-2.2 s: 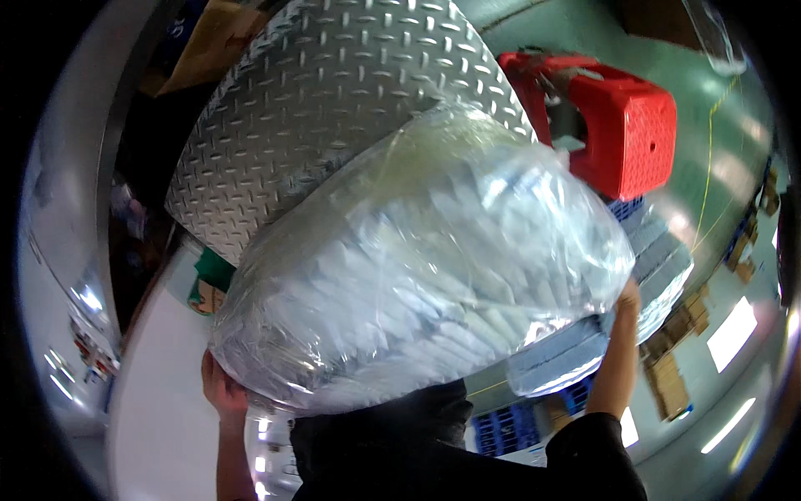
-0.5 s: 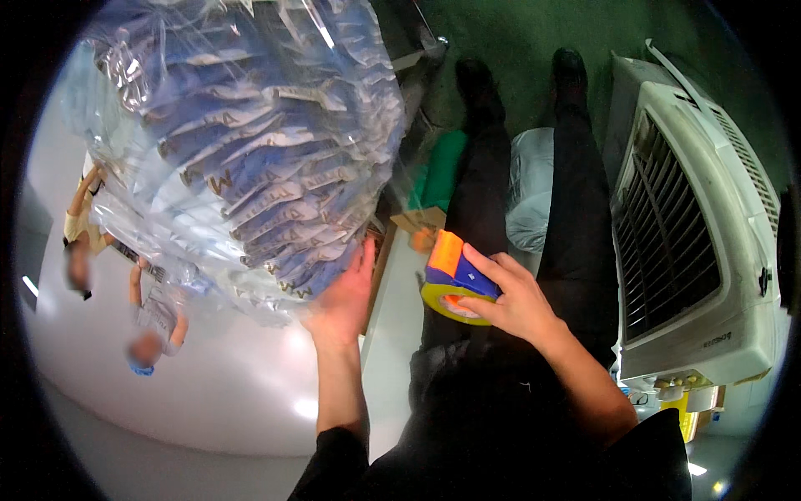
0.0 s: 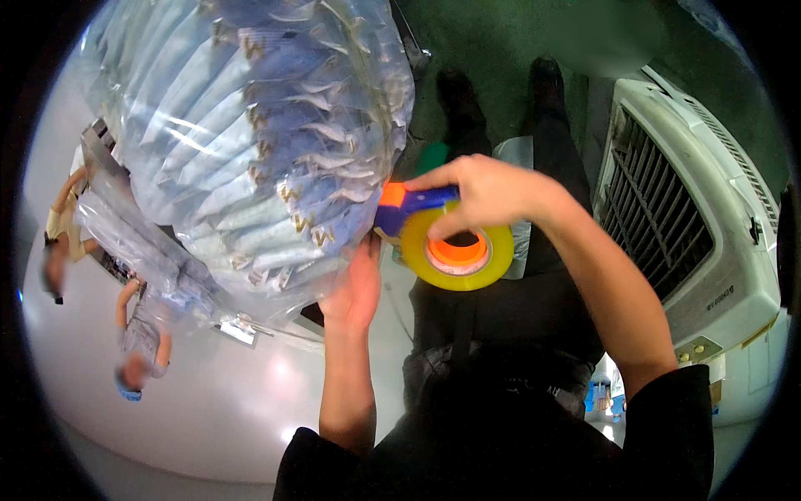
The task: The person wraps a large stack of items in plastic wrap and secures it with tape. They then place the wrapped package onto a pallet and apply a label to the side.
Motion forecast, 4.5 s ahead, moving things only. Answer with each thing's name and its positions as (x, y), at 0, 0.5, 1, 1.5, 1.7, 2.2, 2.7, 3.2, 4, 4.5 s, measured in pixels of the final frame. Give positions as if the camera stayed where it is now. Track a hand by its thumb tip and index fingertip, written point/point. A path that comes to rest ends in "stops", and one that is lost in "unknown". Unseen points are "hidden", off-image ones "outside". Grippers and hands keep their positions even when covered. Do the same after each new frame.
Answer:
large plastic-wrapped bundle of blue-white packets: (250, 144) (227, 86) (223, 20) (223, 20) (223, 20) (223, 20) (223, 20) (223, 12) (188, 12) (333, 18)
blue and orange tape dispenser with yellow roll: (454, 240) (547, 305) (660, 333) (749, 339) (741, 308) (736, 293) (755, 348) stops
left hand: (310, 238)/(334, 199) (349, 171)/(381, 133) (291, 185)/(324, 147) (271, 198)/(294, 174) (256, 202)/(285, 183) (263, 244)/(284, 227) (168, 199)/(192, 175) (174, 106)/(209, 67) (257, 236)/(280, 200) (208, 196)/(235, 164)
right hand: (441, 241)/(420, 198) (554, 312)/(527, 260) (691, 398)/(737, 316) (749, 361)/(752, 349) (745, 334)/(745, 317) (744, 312)/(743, 298) unknown

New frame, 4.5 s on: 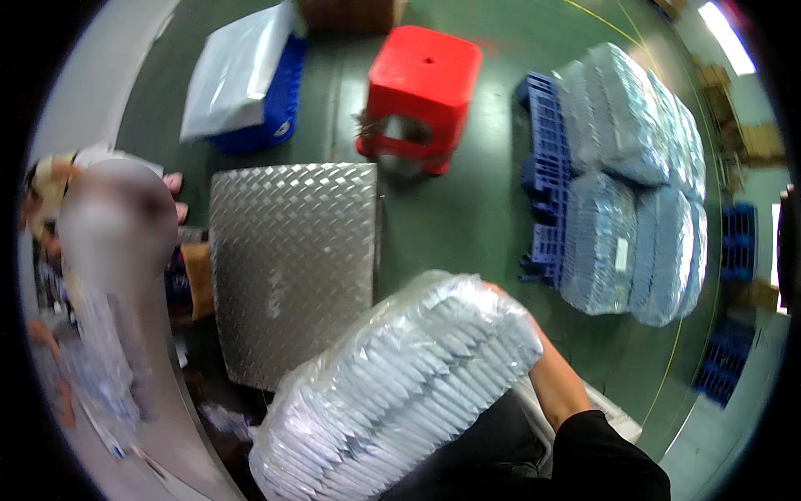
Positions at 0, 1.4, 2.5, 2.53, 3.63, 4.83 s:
large plastic-wrapped bundle of blue-white packets: (394, 388) (605, 259) (606, 250) (607, 253) (639, 269) (639, 269)
left hand: (247, 405)/(263, 391) (614, 154)/(600, 165) (612, 188)/(603, 196) (615, 186)/(605, 192) (633, 225)/(637, 203) (593, 458)/(586, 469)
right hand: (490, 293)/(478, 287) (598, 365)/(588, 357) (604, 332)/(595, 324) (604, 332)/(594, 325) (645, 289)/(644, 297) (602, 437)/(581, 438)

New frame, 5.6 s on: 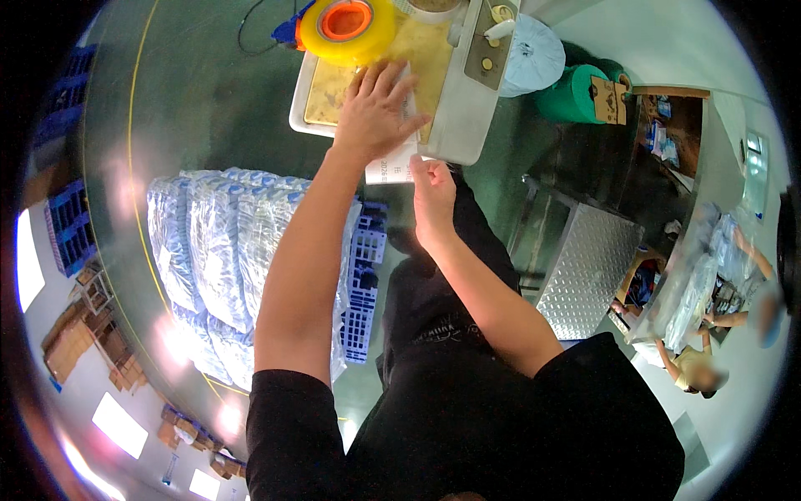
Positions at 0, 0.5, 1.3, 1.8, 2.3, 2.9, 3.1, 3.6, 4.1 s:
white printed label: (392, 168) (386, 176) (476, 304) (449, 243) (398, 257) (281, 394) (283, 402) (336, 390) (282, 270)
long white label backing strip: hidden hidden (475, 193) (413, 171) (353, 204) (265, 387) (272, 396) (318, 382) (423, 347)
left hand: (427, 116)/(415, 75) (426, 117)/(412, 75) (463, 317)/(475, 244) (440, 248)/(437, 219) (375, 261)/(354, 230) (271, 393)/(257, 375) (277, 400)/(272, 388) (331, 378)/(343, 382) (434, 390)/(442, 387)
right hand: (416, 159)/(411, 162) (389, 182)/(384, 190) (456, 315)/(454, 286) (462, 247)/(457, 223) (397, 255)/(387, 231) (276, 391)/(257, 381) (276, 402)/(265, 395) (305, 384)/(305, 380) (283, 267)/(285, 257)

